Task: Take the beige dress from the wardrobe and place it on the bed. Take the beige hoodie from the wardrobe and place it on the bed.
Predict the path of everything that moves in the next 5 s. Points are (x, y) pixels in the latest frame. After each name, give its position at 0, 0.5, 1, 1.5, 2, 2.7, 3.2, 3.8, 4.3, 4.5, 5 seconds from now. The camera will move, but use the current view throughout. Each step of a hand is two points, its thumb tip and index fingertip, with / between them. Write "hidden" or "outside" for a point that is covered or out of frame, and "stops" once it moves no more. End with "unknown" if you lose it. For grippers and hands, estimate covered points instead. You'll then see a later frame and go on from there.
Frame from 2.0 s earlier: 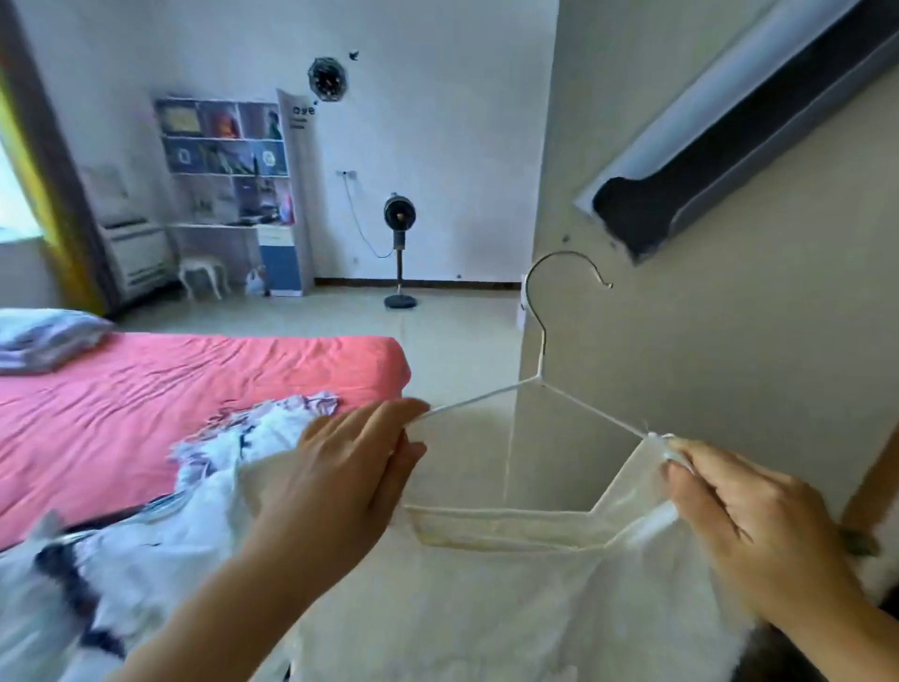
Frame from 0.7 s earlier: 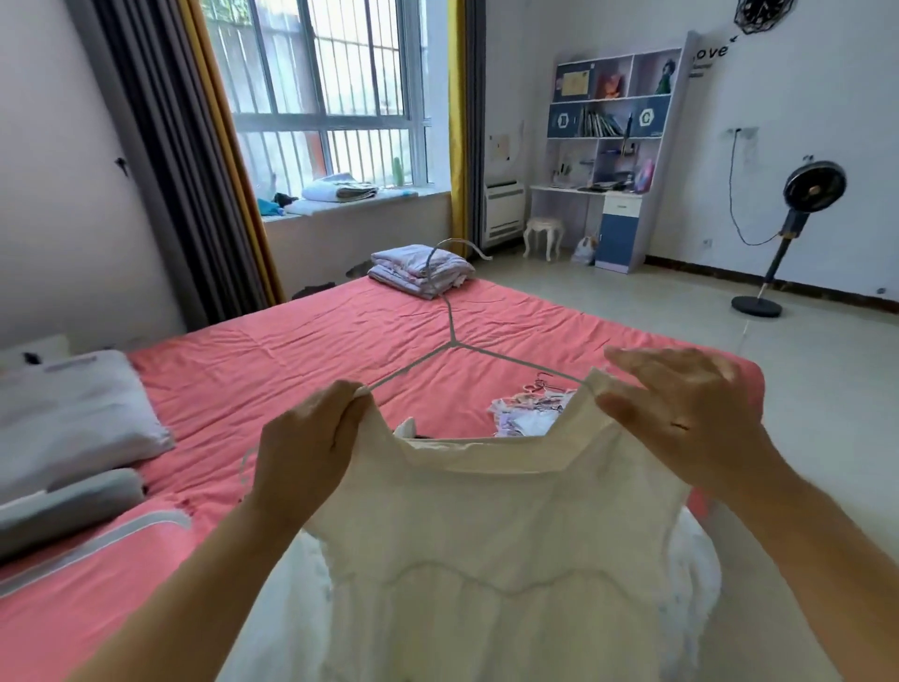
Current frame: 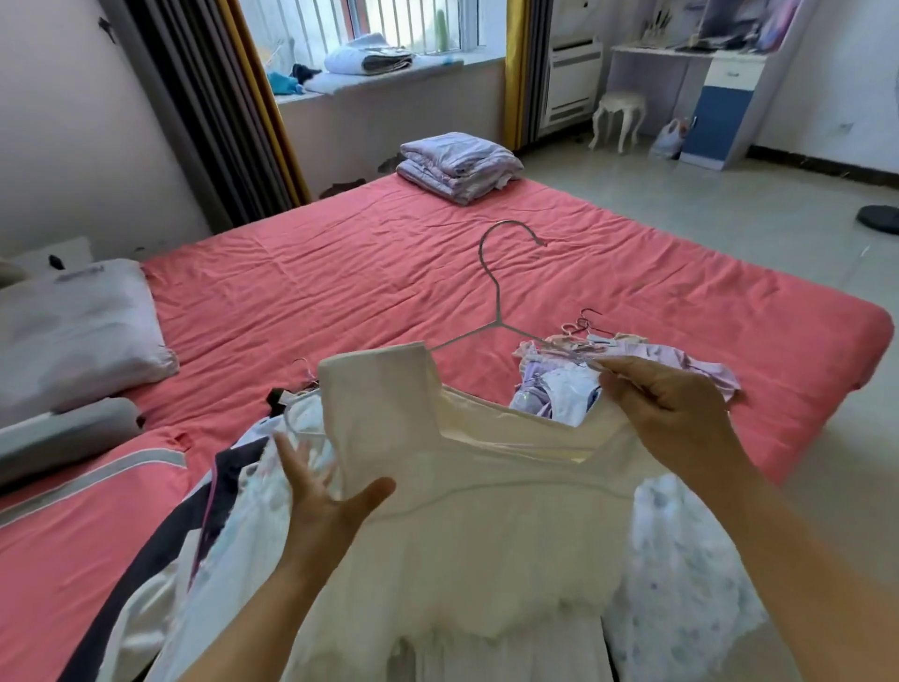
beige sleeveless dress on hanger: (485, 534) (485, 516) (468, 514) (452, 521) (448, 532) (464, 585) stops
left hand: (404, 474)/(295, 417) (403, 467)/(416, 485) (369, 471)/(359, 455) (406, 528)/(397, 495) (414, 527)/(405, 497) outside/(460, 640) unknown
right hand: (603, 377)/(589, 361) (590, 327)/(583, 314) (520, 376)/(530, 367) (496, 431)/(496, 391) (490, 490)/(495, 470) (528, 631)/(537, 601) unknown

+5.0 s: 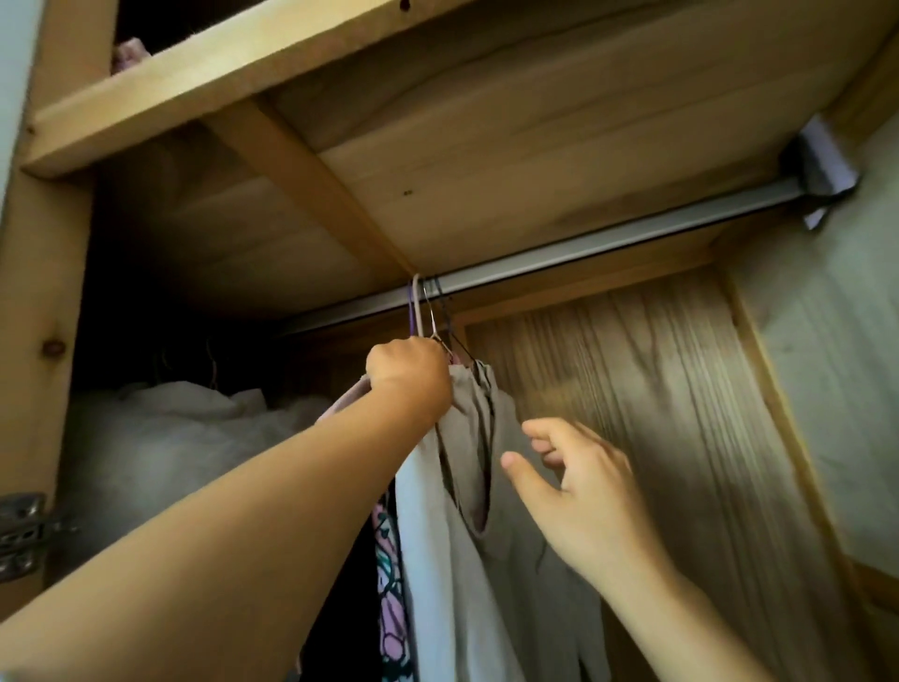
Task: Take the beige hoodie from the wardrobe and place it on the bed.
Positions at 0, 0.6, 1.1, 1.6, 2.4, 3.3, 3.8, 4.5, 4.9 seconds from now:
beige hoodie on hanger: (492, 562) (458, 565) outside hidden hidden hidden hidden hidden hidden
left hand: (427, 372)/(419, 360) (360, 363)/(350, 358) outside unknown
right hand: (503, 447)/(513, 412) (513, 462)/(523, 426) outside/(423, 609) unknown

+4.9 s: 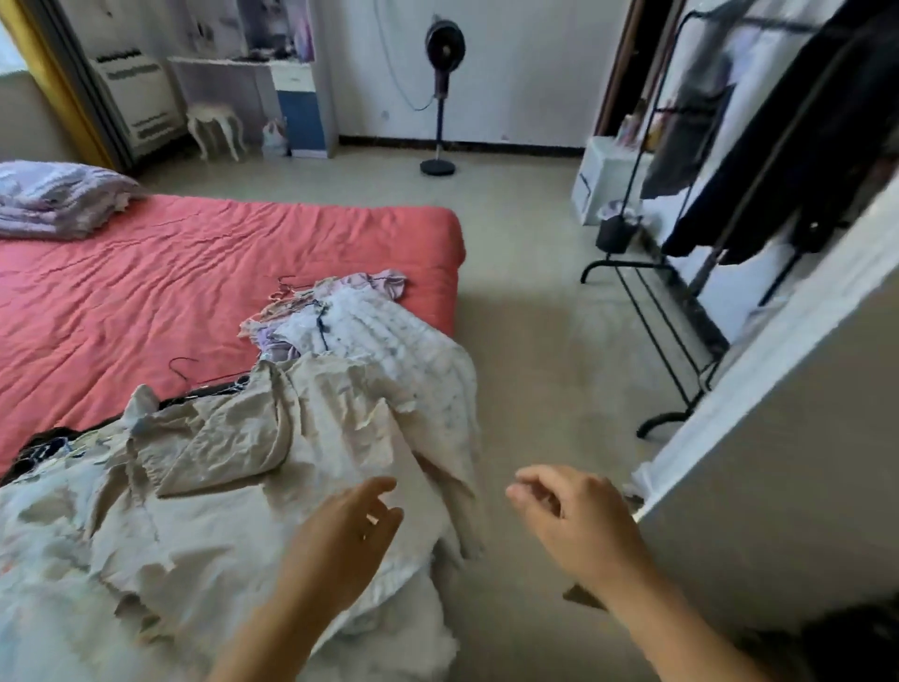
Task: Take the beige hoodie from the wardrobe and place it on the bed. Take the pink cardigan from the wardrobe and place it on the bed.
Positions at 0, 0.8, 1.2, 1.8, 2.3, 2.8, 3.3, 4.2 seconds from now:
pink cardigan with floral sleeves: hidden hidden hidden hidden hidden hidden outside (859, 568)

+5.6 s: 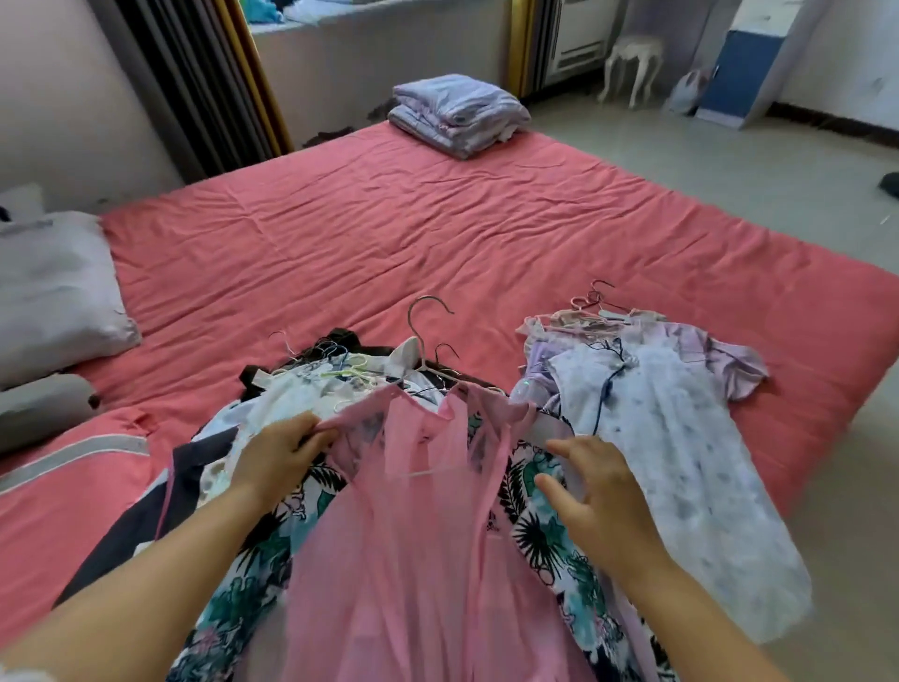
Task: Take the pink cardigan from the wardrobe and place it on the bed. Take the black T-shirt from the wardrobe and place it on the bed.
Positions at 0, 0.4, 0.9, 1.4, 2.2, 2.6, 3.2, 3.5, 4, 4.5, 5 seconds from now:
pink cardigan with floral sleeves: (428, 562) (425, 556) (458, 598) stops
left hand: (331, 431)/(318, 448) (356, 433)/(343, 423) (364, 520)/(364, 495) outside unknown
right hand: (537, 479)/(539, 445) (509, 453)/(509, 430) (479, 516)/(486, 490) outside unknown

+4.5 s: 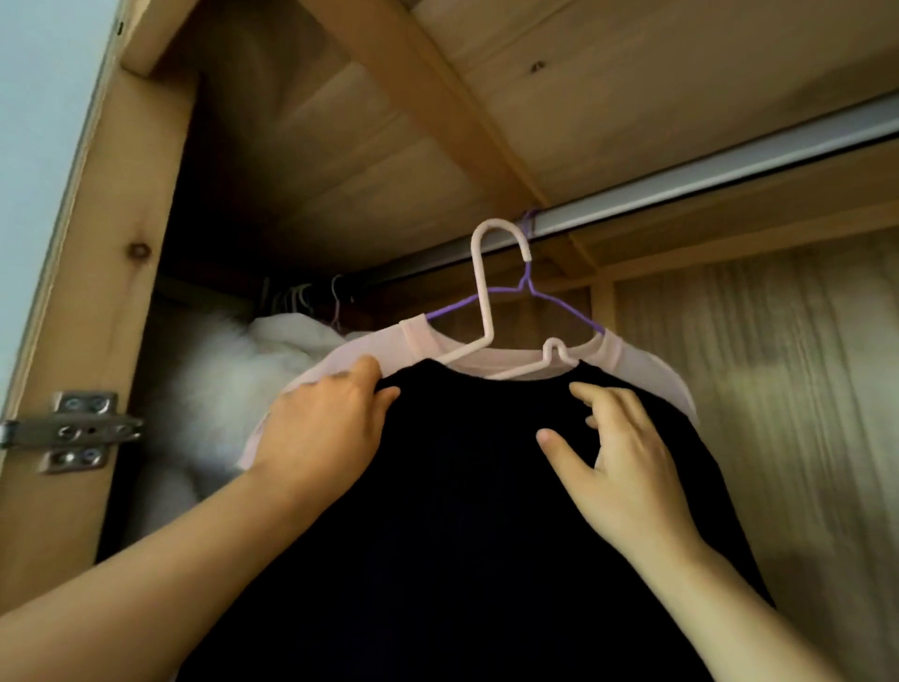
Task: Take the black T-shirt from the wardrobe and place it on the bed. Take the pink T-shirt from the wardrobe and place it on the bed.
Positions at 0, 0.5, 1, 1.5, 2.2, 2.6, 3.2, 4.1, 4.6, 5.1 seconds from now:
black T-shirt on hanger: (464, 548) outside hidden hidden hidden hidden hidden hidden hidden hidden
left hand: (400, 370)/(376, 375) outside unknown
right hand: (542, 430)/(564, 382) outside/(288, 679) unknown

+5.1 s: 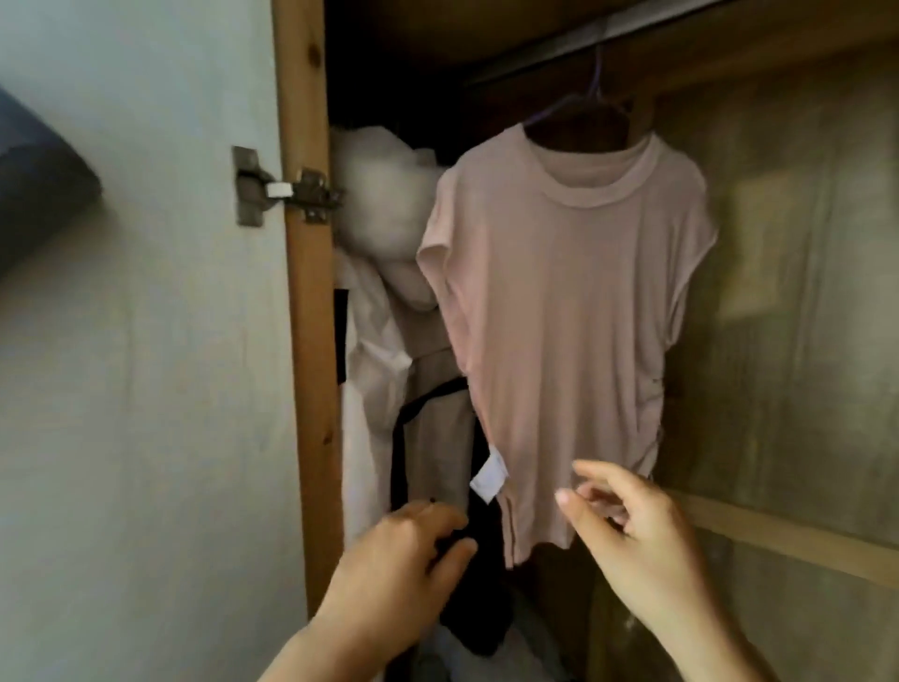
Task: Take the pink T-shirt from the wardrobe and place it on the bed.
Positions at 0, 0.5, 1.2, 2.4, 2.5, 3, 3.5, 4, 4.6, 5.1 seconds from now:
pale pink T-shirt on hanger: (562, 330) (562, 330) (551, 298) outside outside outside hidden hidden hidden hidden
left hand: (480, 532)/(482, 509) (520, 247)/(512, 236) (528, 111)/(518, 114) (298, 640)/(292, 607) outside unknown
right hand: (558, 495)/(562, 464) (575, 320)/(599, 288) (607, 234)/(626, 214) (448, 526)/(435, 525) (405, 568)/(396, 567) outside unknown

